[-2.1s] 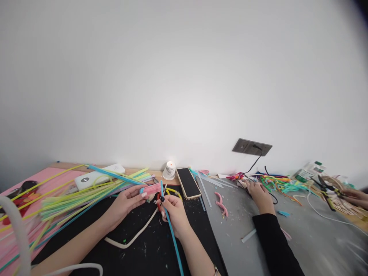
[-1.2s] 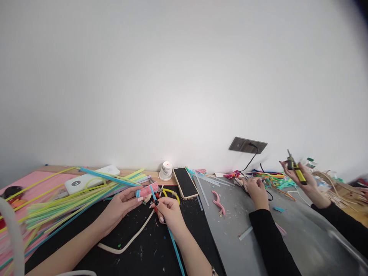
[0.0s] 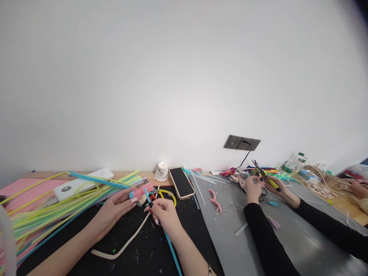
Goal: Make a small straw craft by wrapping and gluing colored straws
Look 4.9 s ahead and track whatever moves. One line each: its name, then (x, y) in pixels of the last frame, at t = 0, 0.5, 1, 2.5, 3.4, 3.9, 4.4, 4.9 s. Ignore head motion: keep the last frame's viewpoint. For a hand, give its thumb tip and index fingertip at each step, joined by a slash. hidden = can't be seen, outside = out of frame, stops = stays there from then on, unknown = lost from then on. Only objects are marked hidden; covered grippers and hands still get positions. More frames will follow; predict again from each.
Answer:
right hand: (150, 202)/(145, 211) (149, 203)/(144, 213) (149, 203)/(144, 212) (148, 204)/(144, 213) (149, 203)/(145, 213) (148, 205)/(144, 214) (149, 204)/(147, 213) (145, 209)/(143, 218)

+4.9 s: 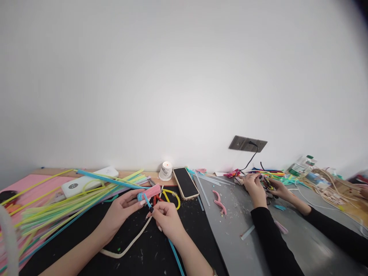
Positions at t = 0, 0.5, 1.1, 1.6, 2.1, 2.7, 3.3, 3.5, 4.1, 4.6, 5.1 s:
left hand: (145, 200)/(146, 191) (140, 196)/(144, 192) (142, 196)/(143, 195) (141, 196)/(142, 195) (141, 196)/(143, 194) (141, 196)/(142, 194) (136, 192)/(141, 192) (138, 193)/(142, 191) (140, 195)/(144, 191) stops
right hand: (150, 209)/(147, 218) (149, 213)/(145, 222) (150, 215)/(146, 223) (150, 217)/(145, 224) (150, 216)/(144, 223) (149, 216)/(143, 223) (151, 213)/(147, 221) (152, 207)/(147, 216) (151, 214)/(146, 222) stops

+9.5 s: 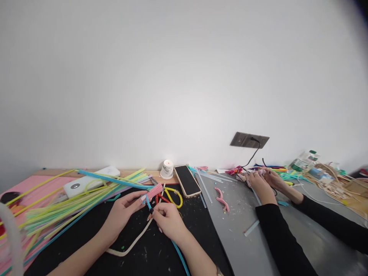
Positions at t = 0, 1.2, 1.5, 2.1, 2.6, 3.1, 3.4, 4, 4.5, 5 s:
pink straw bundle with blue band: (153, 192) (150, 190) (151, 190) (152, 193) (153, 192) (153, 193) (153, 193) (152, 192) (143, 186) (155, 203)
long blue straw: (173, 242) (167, 239) (171, 239) (170, 241) (168, 240) (173, 239) (174, 240) (174, 239) (166, 233) (171, 239)
left hand: (145, 197)/(148, 192) (139, 190)/(145, 189) (142, 192)/(146, 190) (146, 197)/(148, 191) (146, 197)/(148, 191) (144, 195)/(148, 190) (144, 195)/(148, 193) (141, 194)/(142, 189) (133, 188)/(132, 186) (149, 203)/(151, 199)
right hand: (154, 213)/(149, 222) (153, 214)/(151, 213) (152, 215)/(151, 215) (152, 218)/(149, 219) (150, 217)/(150, 219) (153, 214)/(153, 216) (152, 212)/(154, 215) (154, 208)/(155, 212) (165, 200)/(166, 189) (159, 199)/(159, 198)

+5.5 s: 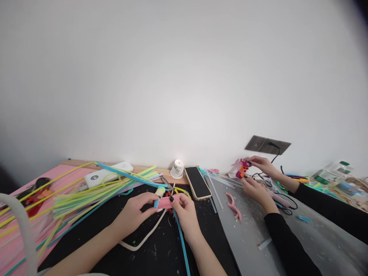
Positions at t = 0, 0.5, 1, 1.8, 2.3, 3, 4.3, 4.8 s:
left hand: (159, 208)/(162, 201) (157, 209)/(161, 201) (158, 209)/(162, 204) (161, 204)/(162, 198) (160, 204)/(162, 195) (160, 202)/(162, 193) (159, 202)/(168, 197) (160, 201)/(162, 195)

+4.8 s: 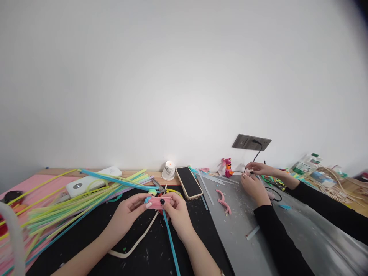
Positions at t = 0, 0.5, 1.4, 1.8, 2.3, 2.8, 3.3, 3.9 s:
pink straw bundle with blue band: (156, 202) (145, 190) (135, 224) (135, 213) (144, 214) (143, 209) (144, 215) (146, 215)
long blue straw: (171, 242) (179, 241) (127, 248) (121, 237) (125, 221) (125, 233) (123, 237) (119, 243)
pink hot glue gun: (260, 187) (260, 187) (260, 187) (260, 187) (260, 187) (260, 187) (260, 187) (213, 208)
left hand: (151, 204)/(153, 197) (135, 188)/(138, 186) (143, 200)/(146, 207) (142, 196)/(147, 204) (146, 204)/(147, 201) (141, 202)/(143, 199) (144, 207)/(147, 205) (144, 204)/(149, 202)
right hand: (161, 199)/(161, 200) (167, 196)/(166, 198) (163, 171)/(165, 173) (183, 172)/(185, 168) (179, 190)/(178, 176) (177, 196)/(175, 184) (180, 195)/(176, 184) (227, 210)/(215, 196)

